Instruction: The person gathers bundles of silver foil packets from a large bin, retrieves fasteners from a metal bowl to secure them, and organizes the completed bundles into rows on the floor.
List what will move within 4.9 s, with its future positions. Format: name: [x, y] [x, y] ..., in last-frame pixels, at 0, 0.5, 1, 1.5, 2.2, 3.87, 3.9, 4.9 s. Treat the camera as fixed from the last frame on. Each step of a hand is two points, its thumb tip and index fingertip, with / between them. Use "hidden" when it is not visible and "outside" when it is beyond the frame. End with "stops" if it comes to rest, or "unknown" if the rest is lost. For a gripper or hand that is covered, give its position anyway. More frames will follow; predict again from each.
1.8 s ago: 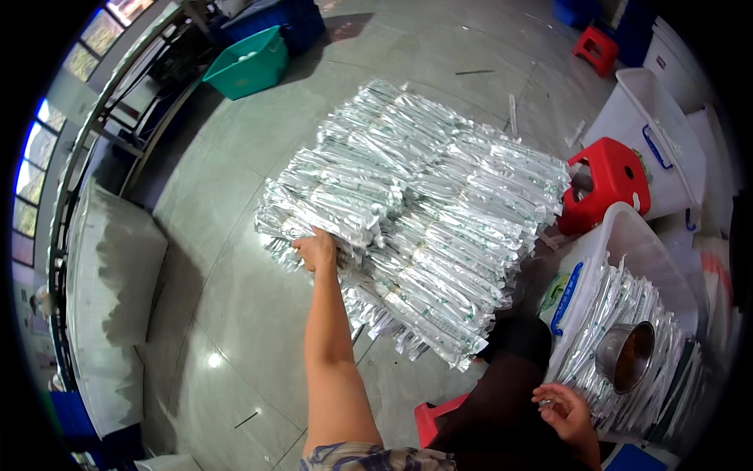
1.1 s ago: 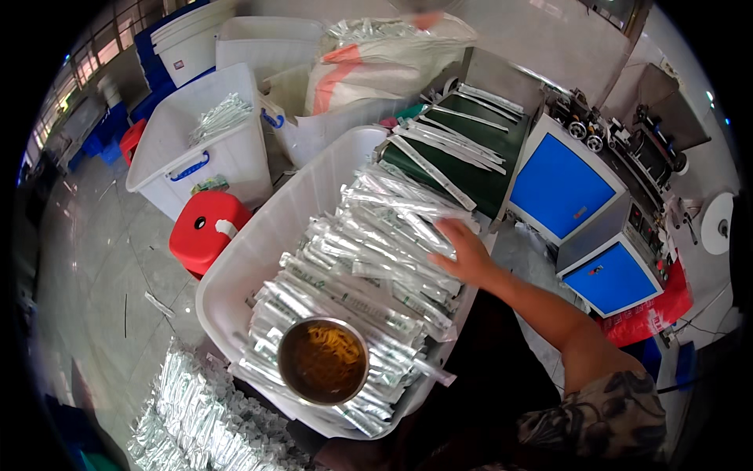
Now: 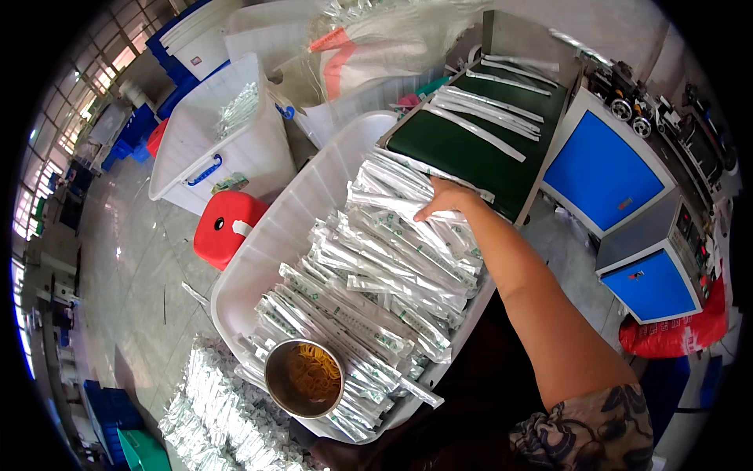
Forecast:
bundle of silver foil packets: [414, 203] [374, 235] [374, 325] [427, 395] [434, 415] outside outside outside
left hand: [338, 465]/[335, 462] [338, 461]/[321, 461] [393, 298]/[389, 274] [406, 396]/[437, 365] [408, 394]/[415, 382] [360, 459]/[338, 433] [360, 458]/[336, 431] [401, 464]/[415, 430]
right hand: [420, 220]/[432, 183] [403, 257]/[392, 218] [412, 343]/[400, 283] [380, 343]/[370, 269] [425, 349]/[425, 325] [309, 347]/[302, 342] [310, 349]/[300, 343] [396, 439]/[363, 404]

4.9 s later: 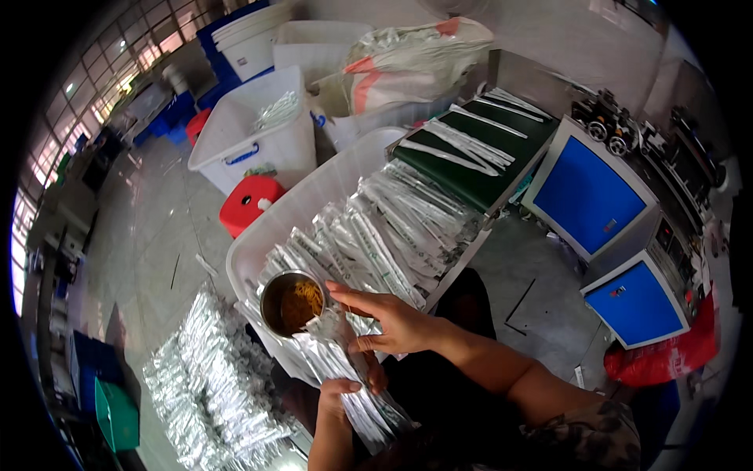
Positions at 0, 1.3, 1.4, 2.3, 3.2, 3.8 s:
bundle of silver foil packets: [351, 379] [154, 355] [180, 362] [182, 356] stops
bundle of silver foil packets: hidden hidden hidden [416, 198] [390, 211] [416, 215]
left hand: [355, 388]/[374, 361] [177, 369]/[162, 379] [196, 375]/[179, 381] [308, 405]/[284, 400] [321, 395]/[294, 385] [412, 281]/[412, 275]
right hand: [354, 342]/[334, 298] [329, 341]/[326, 330] [339, 333]/[334, 323] [411, 213]/[431, 184] [395, 234]/[401, 198] [424, 238]/[424, 205]

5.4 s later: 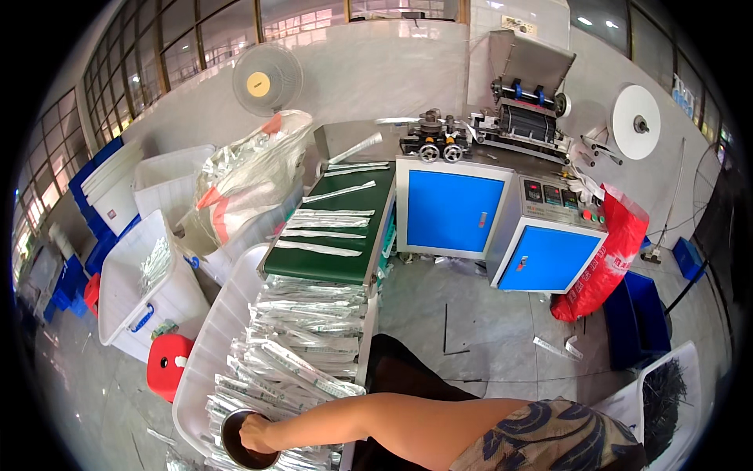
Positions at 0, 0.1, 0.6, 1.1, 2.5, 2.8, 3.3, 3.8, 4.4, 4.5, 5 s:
bundle of silver foil packets: hidden hidden hidden outside [348, 467] outside outside stops
bundle of silver foil packets: hidden hidden hidden hidden hidden hidden hidden [309, 299] [309, 301] [307, 303] [296, 287]
right hand: [257, 439]/[259, 436] [256, 440]/[259, 437] [251, 440]/[252, 437] [299, 453]/[298, 447] [325, 463]/[270, 424] outside [308, 463]/[294, 460] [338, 346]/[331, 324] [335, 320]/[325, 290] [334, 320]/[324, 291] [330, 305]/[315, 273]

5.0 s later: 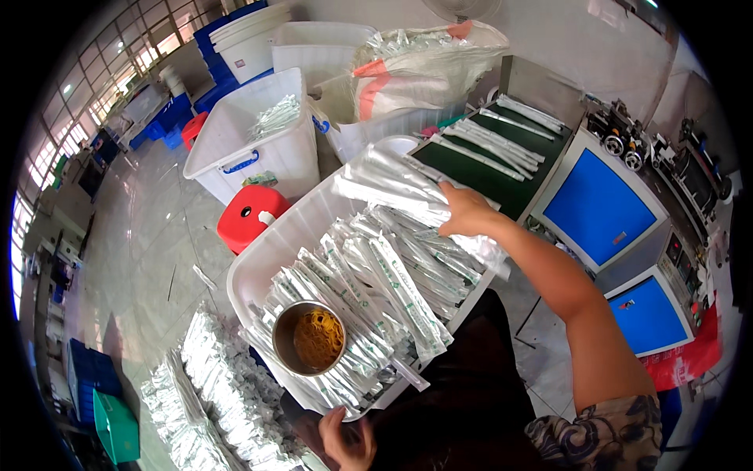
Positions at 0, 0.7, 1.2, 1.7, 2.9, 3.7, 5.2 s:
bundle of silver foil packets: [418, 203] [414, 403] [364, 426] hidden [387, 448] [306, 449] hidden
left hand: [365, 418]/[342, 405] [399, 393]/[424, 365] [378, 418]/[375, 397] [305, 435]/[308, 417] [397, 439]/[409, 401] [369, 437]/[347, 415] [347, 436]/[322, 427]
right hand: [443, 238]/[441, 196] [393, 364]/[383, 300] [311, 342]/[311, 350] [294, 341]/[298, 338] [387, 389]/[362, 349] [328, 434]/[311, 411] [424, 241]/[436, 212]

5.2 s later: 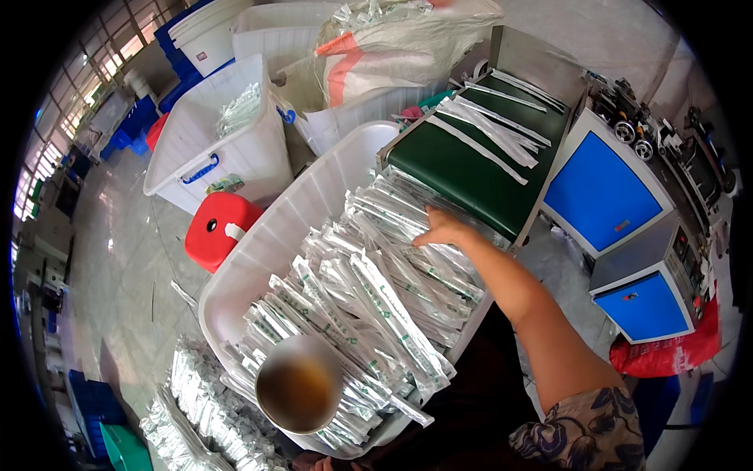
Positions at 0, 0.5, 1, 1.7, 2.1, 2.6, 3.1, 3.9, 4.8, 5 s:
bundle of silver foil packets: [412, 221] [400, 223] [388, 203] [425, 124] [548, 54] [418, 260] [415, 411] [430, 456] outside outside
single silver foil packet: hidden hidden hidden [408, 270] [404, 277] [316, 328] hidden hidden [409, 291] [409, 291]
left hand: [354, 463]/[327, 458] [353, 460]/[328, 456] [413, 417]/[403, 406] [359, 295]/[366, 293] [374, 315]/[360, 313] [443, 395]/[334, 300] [442, 455]/[439, 374] [433, 461]/[462, 409] outside/[315, 463] outside/[306, 451]
right hand: [417, 243]/[428, 205] [413, 244]/[413, 211] [418, 230]/[419, 189] [426, 195]/[463, 141] [448, 95]/[507, 29] [406, 363]/[427, 286] [447, 463]/[413, 426] [372, 442]/[358, 425] [304, 374]/[307, 373] [302, 408]/[303, 405]

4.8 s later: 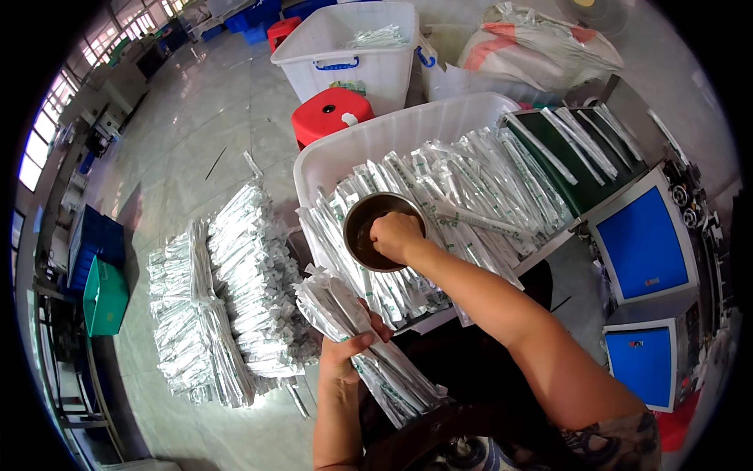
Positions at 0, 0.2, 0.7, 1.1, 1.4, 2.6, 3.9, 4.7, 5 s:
bundle of silver foil packets: [365, 347] [422, 332] [526, 294] [651, 325] [650, 368] [198, 317] hidden [222, 351] [222, 351]
bundle of silver foil packets: hidden hidden hidden hidden hidden hidden [501, 182] [521, 207] [483, 307]
left hand: [370, 341]/[366, 309] [373, 328]/[363, 294] [435, 291]/[442, 275] [449, 339]/[471, 317] [519, 358]/[525, 342] [217, 333]/[202, 339] [338, 362]/[317, 351] [493, 229]/[488, 226] [485, 279]/[500, 268]
right hand: [381, 238]/[381, 241] [374, 258]/[375, 257] [489, 224]/[487, 227] [499, 299]/[511, 240] [511, 328]/[486, 285] [439, 326]/[430, 307] [509, 198]/[521, 175] [522, 212]/[513, 194] [483, 326]/[463, 307]

